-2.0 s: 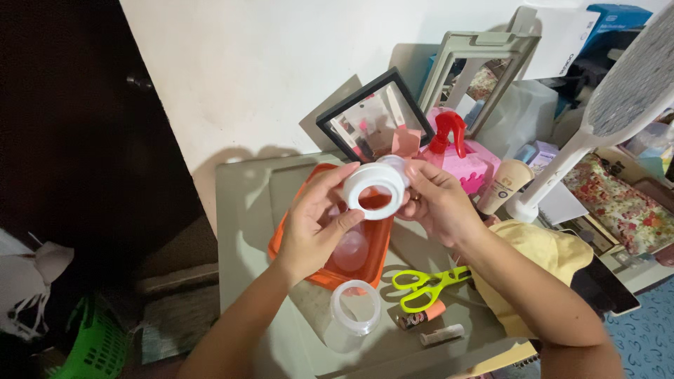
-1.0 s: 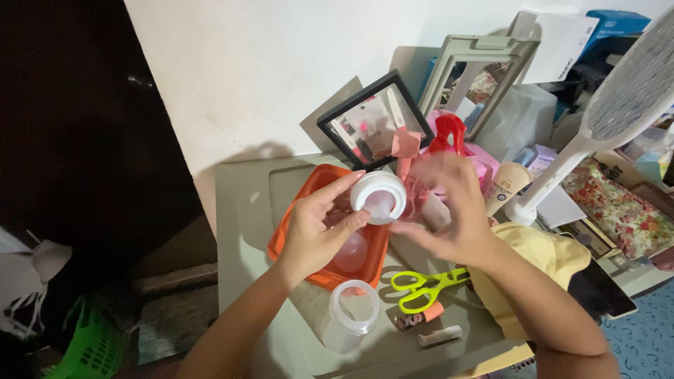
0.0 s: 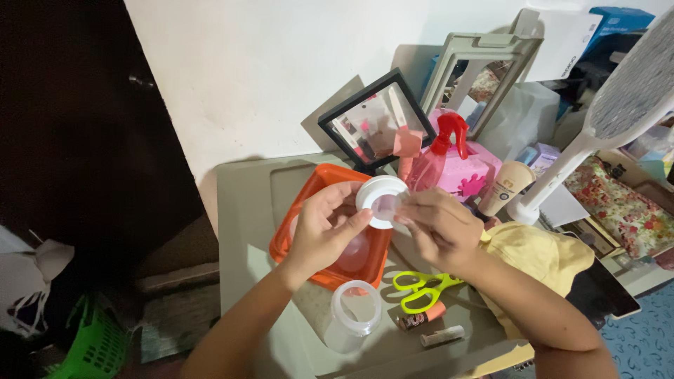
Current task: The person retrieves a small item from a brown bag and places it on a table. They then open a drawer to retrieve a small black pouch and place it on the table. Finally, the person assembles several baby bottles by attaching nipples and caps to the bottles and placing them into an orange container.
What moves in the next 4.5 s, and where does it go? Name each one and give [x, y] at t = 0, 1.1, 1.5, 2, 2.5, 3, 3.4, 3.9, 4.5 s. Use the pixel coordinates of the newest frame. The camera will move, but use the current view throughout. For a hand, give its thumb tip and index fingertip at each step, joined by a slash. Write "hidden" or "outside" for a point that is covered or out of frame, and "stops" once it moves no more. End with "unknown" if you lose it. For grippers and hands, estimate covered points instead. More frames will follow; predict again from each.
white bottle collar ring: [381, 201] [362, 188] [358, 191] [362, 182] [333, 174] [336, 179] [340, 180] [307, 161] [317, 168]
clear silicone bottle nipple: [388, 207] [368, 203] [357, 203] [374, 193] [333, 188] [337, 192] [339, 194] [310, 160] [326, 165]
translucent dome bottle cap: [327, 209] [327, 209] [327, 209] [327, 209] [327, 209] [327, 209] [327, 209] [327, 209] [353, 162]
left hand: [369, 213]/[370, 189] [360, 199]/[346, 186] [339, 184]/[348, 188] [357, 200]/[352, 184] [334, 179]/[321, 166] [330, 175]/[322, 169] [333, 176]/[326, 173] [287, 150]/[298, 145] [302, 162]/[314, 153]
right hand: [402, 216]/[404, 209] [370, 207]/[387, 213] [364, 211]/[380, 218] [371, 195]/[377, 203] [336, 205]/[348, 202] [335, 208]/[347, 205] [340, 211]/[352, 212] [340, 205]/[326, 181] [357, 181]/[354, 139]

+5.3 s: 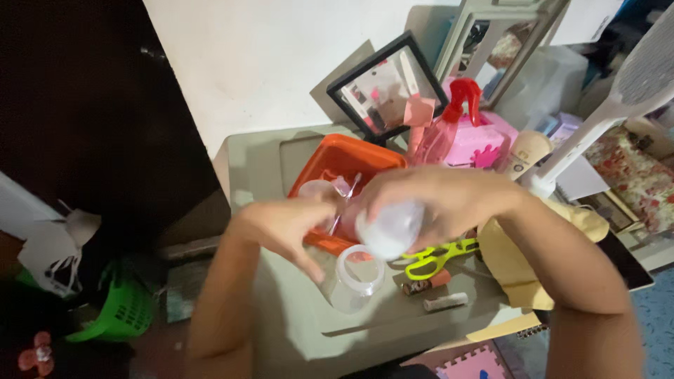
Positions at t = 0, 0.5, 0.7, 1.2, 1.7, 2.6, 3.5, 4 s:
white bottle collar ring: [385, 234] [369, 277] [363, 278] [359, 276] stops
translucent dome bottle cap: [393, 224] [371, 271] [365, 272] [361, 270] stops
white bottle collar ring: [335, 201] [335, 201] [335, 201] [335, 201] [335, 201] [335, 196] [341, 128] [324, 123]
clear silicone bottle nipple: [341, 187] [341, 187] [341, 187] [341, 187] [341, 187] [349, 145] [388, 140] [377, 144]
left hand: [327, 269]/[360, 205] [339, 294]/[391, 248] [340, 294]/[393, 249] [339, 296]/[392, 253] [316, 214]/[319, 178] [334, 192]/[321, 181] [332, 139]/[324, 125] [306, 137]/[308, 116]
right hand: [411, 250]/[369, 215] [400, 290]/[345, 278] [390, 303]/[341, 268] [373, 302]/[342, 265] [351, 183]/[338, 164] [353, 151]/[356, 139] [402, 146]/[378, 123] [380, 161]/[377, 128]

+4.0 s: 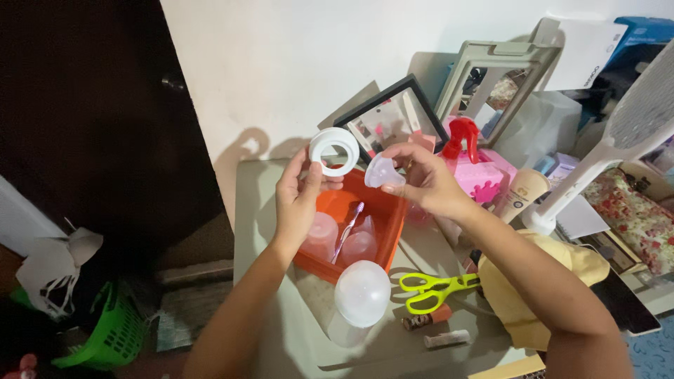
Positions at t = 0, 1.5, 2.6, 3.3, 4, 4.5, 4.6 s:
white bottle collar ring: [334, 152] [378, 195] [375, 196] [367, 196] [350, 193] [361, 195] [361, 196]
clear silicone bottle nipple: [383, 173] [376, 198] [376, 201] [367, 199] [358, 200] [367, 202] [365, 203]
left hand: [316, 163]/[319, 144] [360, 195]/[364, 170] [363, 200]/[363, 176] [346, 188]/[349, 177] [343, 188]/[343, 181] [352, 193]/[353, 174] [353, 192]/[354, 176]
right hand: [386, 189]/[384, 157] [395, 176]/[381, 170] [385, 212]/[375, 196] [414, 195]/[409, 196] [359, 222]/[374, 197] [369, 215]/[369, 207] [370, 214]/[369, 206]

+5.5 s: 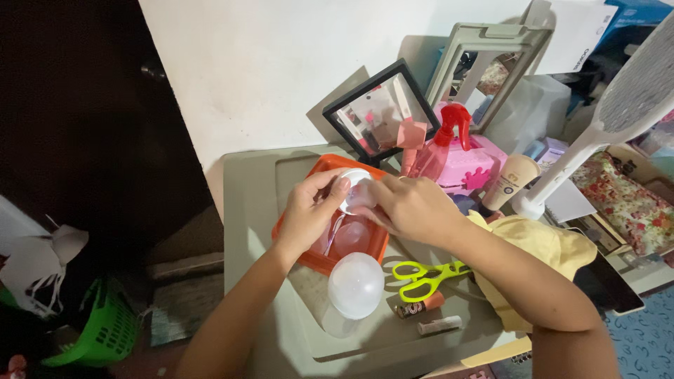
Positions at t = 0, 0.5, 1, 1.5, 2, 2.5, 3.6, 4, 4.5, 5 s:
white bottle collar ring: [355, 189] [357, 192] [356, 185] [358, 190] [364, 172] [347, 181] [359, 188] [363, 188] [365, 183] [356, 179]
clear silicone bottle nipple: [360, 195] [360, 197] [360, 196] [360, 198] [374, 182] [355, 189] [365, 193] [367, 191] [368, 187] [359, 187]
left hand: [345, 182]/[352, 173] [349, 183]/[350, 177] [352, 187]/[345, 179] [341, 184]/[347, 181] [353, 194]/[349, 175] [347, 191]/[337, 177] [350, 190]/[354, 164] [352, 195]/[352, 167] [349, 188]/[350, 168] [341, 181]/[343, 173]
right hand: [359, 214]/[376, 194] [386, 214]/[375, 198] [359, 209]/[372, 205] [368, 208]/[381, 208] [378, 183]/[379, 194] [356, 197]/[364, 191] [379, 203]/[366, 187] [393, 206]/[373, 191] [392, 204]/[376, 189] [385, 208]/[367, 192]

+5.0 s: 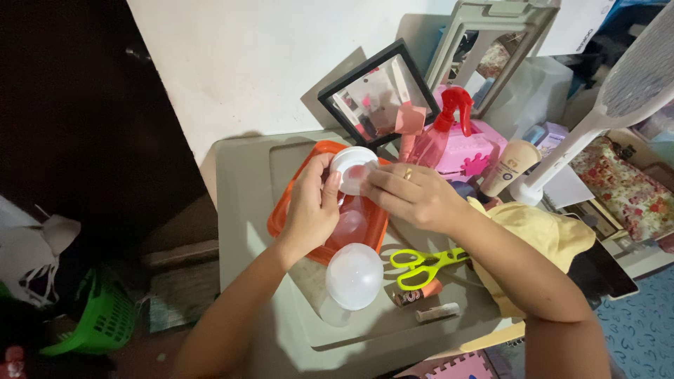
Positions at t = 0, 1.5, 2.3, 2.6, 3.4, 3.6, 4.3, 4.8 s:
white bottle collar ring: [354, 169] [344, 159] [331, 160] [327, 159] [323, 156] [322, 154] [337, 153] [322, 158]
clear silicone bottle nipple: [357, 178] [354, 171] [331, 174] [332, 175] [332, 169] [328, 168] [347, 167] [325, 170]
left hand: [339, 172]/[341, 164] [328, 174]/[324, 156] [319, 164]/[313, 152] [316, 166]/[312, 150] [312, 168]/[305, 157] [309, 166]/[304, 154] [334, 173]/[320, 150] [309, 161]/[307, 153]
right hand: [384, 200]/[366, 183] [360, 169]/[368, 193] [340, 192]/[351, 190] [339, 186]/[350, 194] [341, 174]/[337, 187] [341, 177]/[338, 190] [345, 171]/[359, 175] [329, 181]/[345, 187]

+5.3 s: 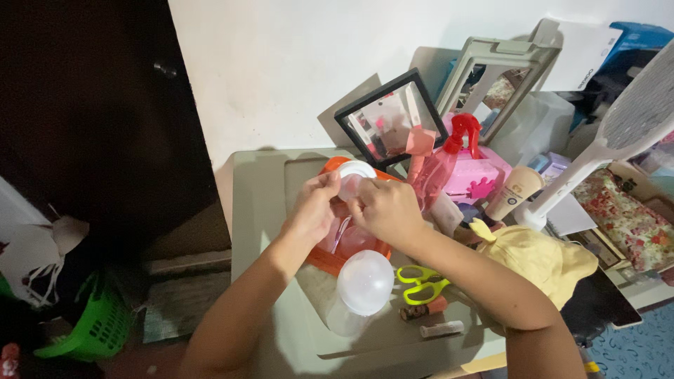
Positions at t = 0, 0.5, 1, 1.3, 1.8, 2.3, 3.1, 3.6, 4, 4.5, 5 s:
white bottle collar ring: [355, 178] [347, 170] [347, 166] [361, 164] [379, 192] [383, 193] [379, 204] [381, 205] [357, 174] [320, 158] [320, 160]
clear silicone bottle nipple: [353, 186] [352, 184] [353, 175] [374, 181] [382, 214] [399, 205] [394, 218] [400, 216] [364, 177] [331, 157] [333, 159]
left hand: [338, 171]/[347, 173] [343, 175]/[334, 165] [340, 172]/[342, 163] [355, 185]/[355, 163] [354, 193]/[373, 176] [359, 207]/[371, 176] [361, 224]/[369, 197] [368, 229]/[375, 198] [341, 178]/[348, 168] [307, 152]/[322, 152] [307, 153]/[321, 150]
right hand: [355, 198]/[368, 199] [362, 194]/[374, 198] [363, 188]/[379, 189] [395, 199]/[397, 192] [403, 207]/[389, 190] [409, 193]/[388, 182] [400, 201]/[383, 191] [402, 198]/[381, 186] [384, 177]/[363, 176] [346, 236]/[321, 214] [358, 265]/[338, 241]

